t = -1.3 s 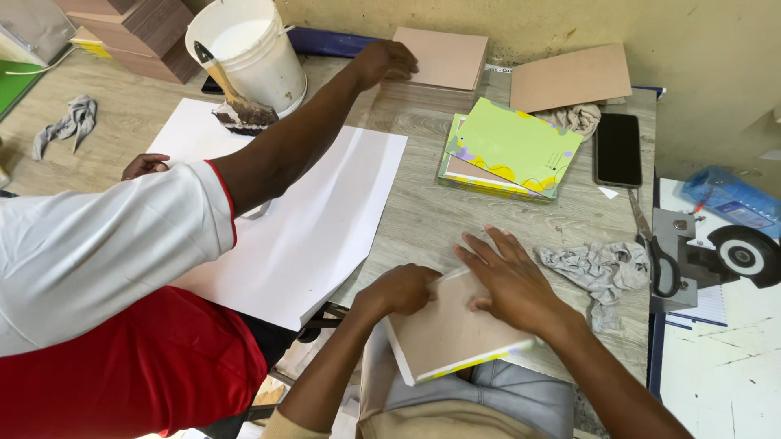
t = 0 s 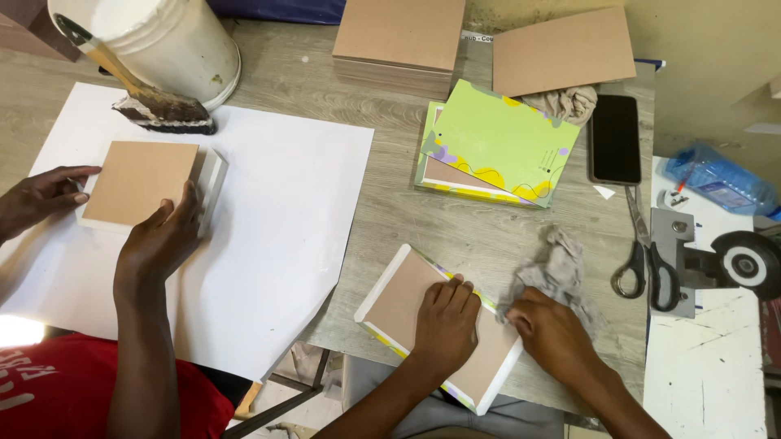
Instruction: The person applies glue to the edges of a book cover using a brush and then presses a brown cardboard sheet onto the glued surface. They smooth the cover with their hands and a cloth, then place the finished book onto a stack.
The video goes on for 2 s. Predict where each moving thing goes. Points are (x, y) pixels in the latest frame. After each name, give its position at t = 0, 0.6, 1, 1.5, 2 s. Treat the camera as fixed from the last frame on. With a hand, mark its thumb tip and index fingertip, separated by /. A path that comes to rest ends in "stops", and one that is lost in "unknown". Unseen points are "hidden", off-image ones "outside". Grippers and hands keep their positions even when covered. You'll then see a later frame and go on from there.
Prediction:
grey wiping cloth: (553, 276) (560, 270) (553, 272) (522, 258) (647, 331)
left hand: (462, 307)/(474, 301) (469, 305)/(468, 278) (454, 307)/(446, 284) (440, 301)/(434, 294) (431, 299)/(433, 296)
right hand: (523, 320)/(520, 334) (475, 290)/(478, 300) (480, 301)/(481, 307) (471, 296)/(471, 302) (563, 279)/(563, 270)

